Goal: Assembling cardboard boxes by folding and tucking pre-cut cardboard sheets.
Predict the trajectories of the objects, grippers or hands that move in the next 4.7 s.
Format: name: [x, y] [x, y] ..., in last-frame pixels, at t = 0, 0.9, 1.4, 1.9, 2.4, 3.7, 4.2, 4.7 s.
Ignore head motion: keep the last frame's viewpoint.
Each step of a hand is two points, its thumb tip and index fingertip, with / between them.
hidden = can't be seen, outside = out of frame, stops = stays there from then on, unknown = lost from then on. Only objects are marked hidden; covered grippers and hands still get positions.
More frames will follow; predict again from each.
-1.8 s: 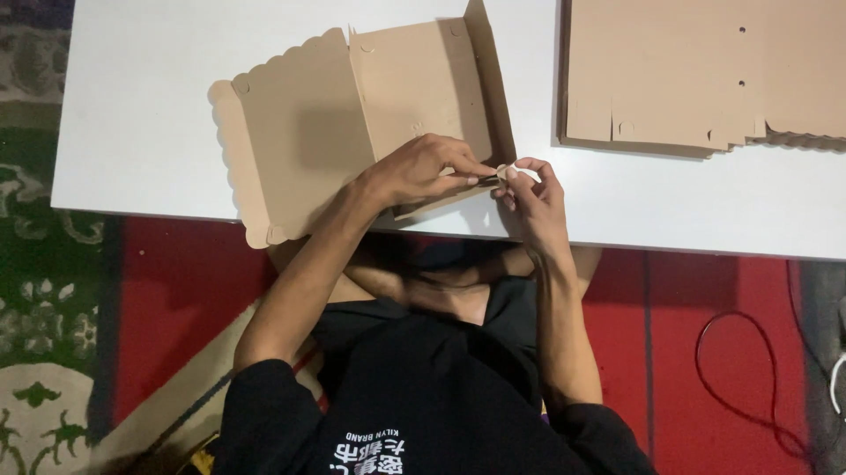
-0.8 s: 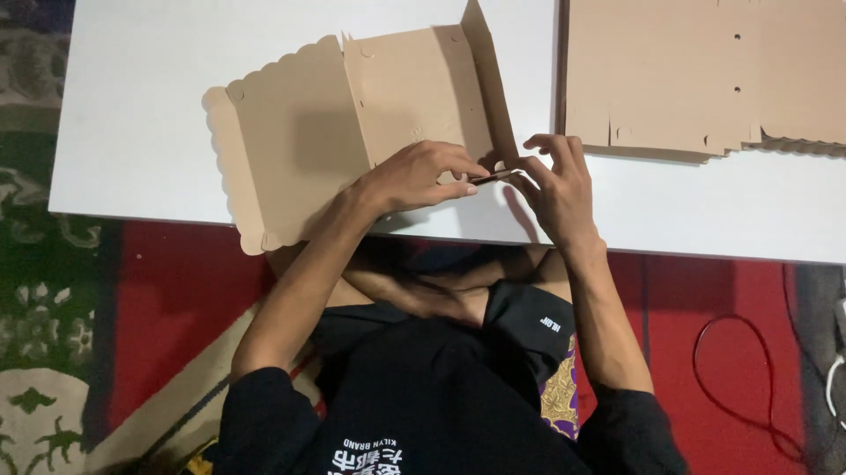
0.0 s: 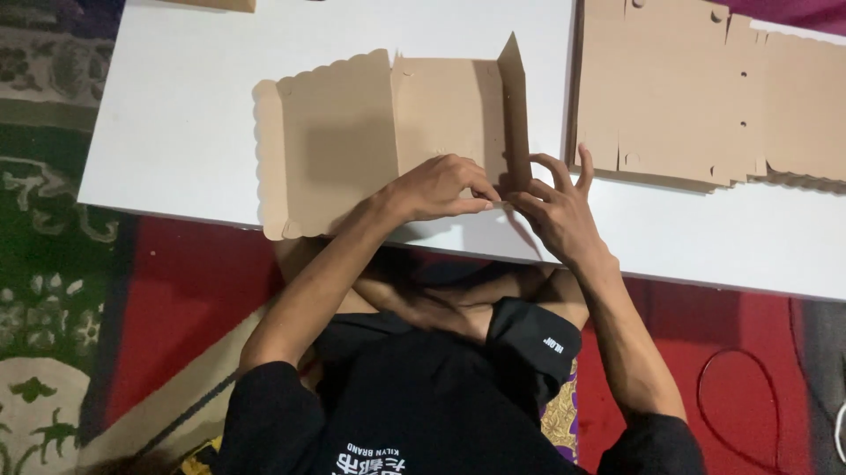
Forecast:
left hand: [489, 203]/[486, 205] [487, 203]/[484, 204] [486, 204]/[483, 206] [483, 208]/[479, 208] [482, 206]/[480, 209] [411, 198]/[406, 199] [422, 192]/[425, 195] [419, 184]/[422, 191]
right hand: [508, 204]/[512, 201] [511, 204]/[515, 207] [506, 207]/[513, 205] [502, 208]/[511, 207] [499, 213]/[512, 211] [445, 217]/[448, 205] [428, 208]/[432, 207] [425, 207]/[434, 213]

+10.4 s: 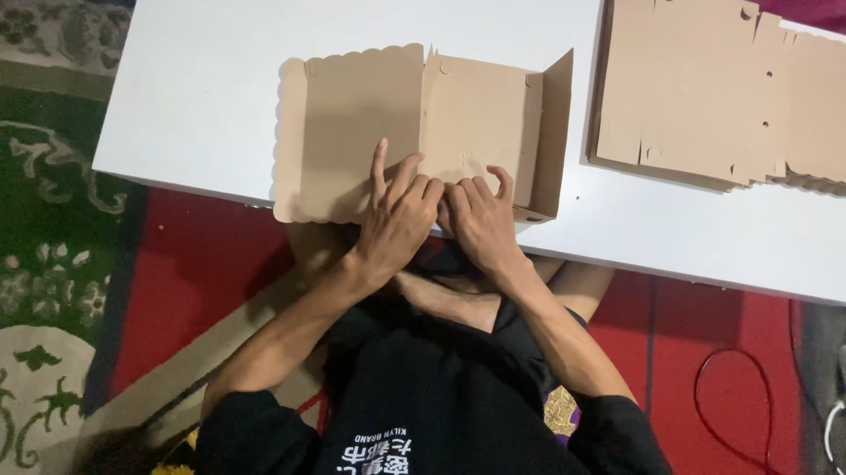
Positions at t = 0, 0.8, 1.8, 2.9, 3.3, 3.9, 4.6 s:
brown cardboard box with scalloped lid: [424, 135] [427, 135] [427, 129] [426, 129] [423, 128] [425, 131] [379, 146]
left hand: [433, 188]/[430, 190] [429, 204]/[427, 197] [428, 195]/[423, 194] [433, 193]/[427, 192] [430, 196]/[424, 190] [432, 188]/[427, 192] [292, 189]/[316, 165]
right hand: [442, 197]/[447, 189] [446, 205]/[451, 201] [458, 210]/[458, 198] [448, 204]/[448, 204] [445, 196]/[447, 198] [440, 200]/[445, 197] [519, 121]/[525, 106]

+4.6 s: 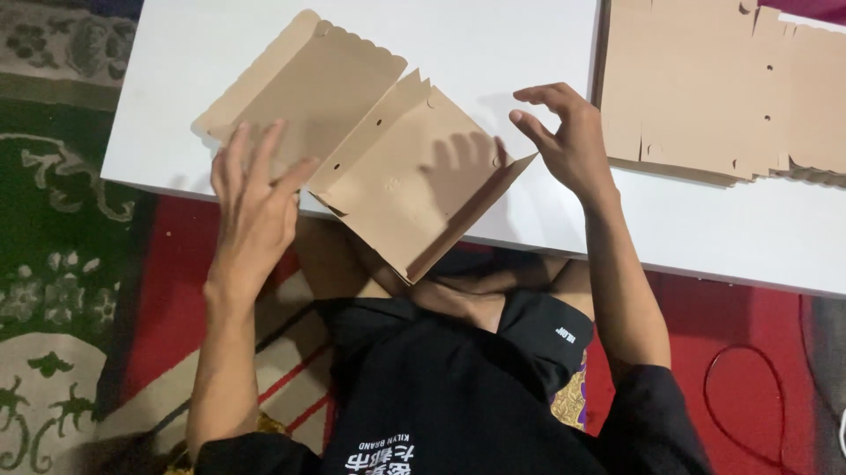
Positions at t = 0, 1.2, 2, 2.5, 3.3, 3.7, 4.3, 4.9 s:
brown cardboard box with scalloped lid: [373, 142] [449, 135] [573, 130] [549, 124] [547, 136] stops
left hand: [287, 188]/[310, 163] [390, 89]/[396, 41] [430, 192]/[426, 178] [436, 182]/[432, 180] [443, 198]/[431, 202] [449, 204]/[442, 206] [444, 200]/[442, 200] [437, 193]/[432, 195]
right hand: [512, 113]/[517, 99] [534, 99]/[540, 90] [658, 204]/[665, 170] [533, 202]/[552, 166] [518, 225]/[511, 216] [521, 191]/[517, 181] [468, 211]/[477, 199] [442, 213]/[455, 219]

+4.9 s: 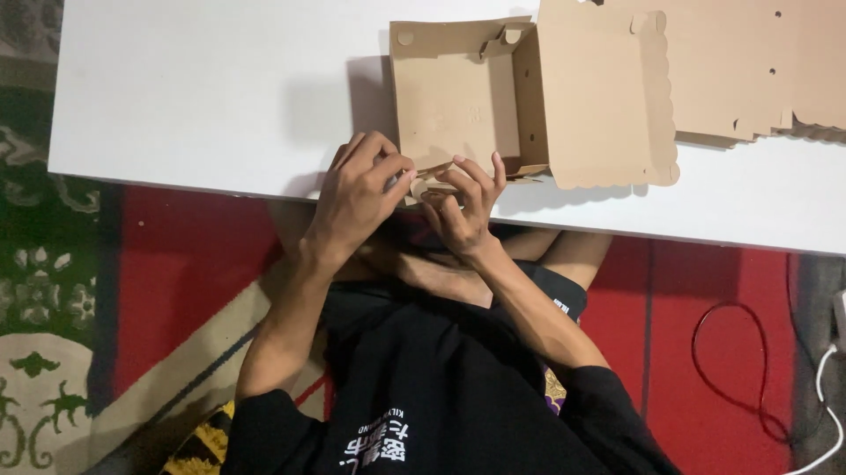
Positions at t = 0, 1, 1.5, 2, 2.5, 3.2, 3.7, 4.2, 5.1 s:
brown cardboard box with scalloped lid: [531, 100] [533, 102] [532, 100] [532, 104] [528, 105] [530, 111] [535, 88] [536, 98] [518, 87]
left hand: [412, 171]/[407, 174] [419, 184]/[410, 184] [410, 184]/[406, 175] [406, 180]/[403, 178] [409, 180]/[401, 178] [412, 188]/[402, 184] [453, 172]/[446, 155] [527, 168]/[522, 163] [495, 148]/[488, 143]
right hand: [419, 192]/[434, 198] [423, 177]/[430, 186] [421, 180]/[427, 167] [419, 176]/[428, 181] [421, 178]/[427, 180] [424, 186]/[429, 185] [557, 173]/[561, 158] [524, 180]/[534, 178] [495, 180]/[504, 165]

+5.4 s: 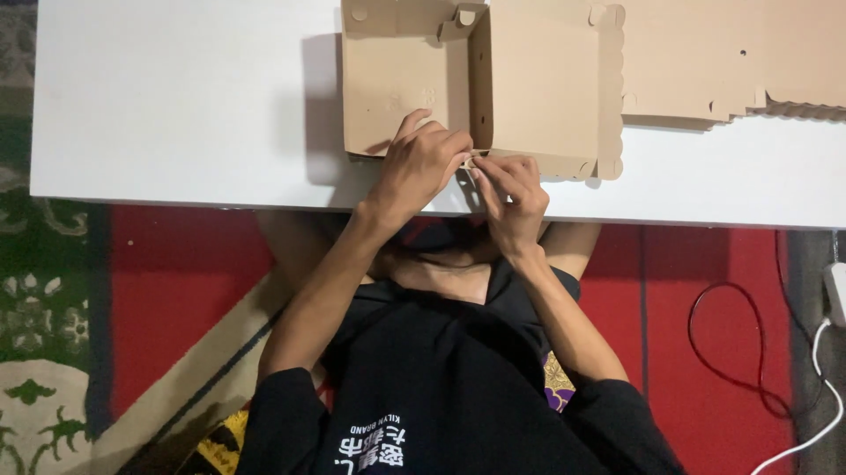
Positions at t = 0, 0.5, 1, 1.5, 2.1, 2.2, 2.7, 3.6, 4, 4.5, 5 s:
brown cardboard box with scalloped lid: [481, 84] [475, 89] [477, 90] [474, 86] [476, 85] [477, 86] [470, 98] [470, 104] [469, 105] [459, 108] [463, 109]
left hand: [464, 156]/[462, 149] [457, 182]/[458, 159] [460, 178]/[464, 155] [459, 171]/[465, 156] [454, 159]/[463, 149] [459, 165]/[462, 155] [456, 181]/[453, 173] [451, 177]/[446, 180] [450, 167]/[445, 175] [450, 180]/[448, 189] [450, 179]/[446, 182]
right hand: [473, 168]/[474, 158] [466, 176]/[468, 163] [469, 172]/[467, 163] [464, 181]/[462, 164] [466, 158]/[466, 164] [469, 157]/[469, 168] [464, 166]/[475, 173] [459, 177]/[471, 177] [457, 175]/[459, 173] [458, 182]/[469, 185] [463, 179]/[472, 180]

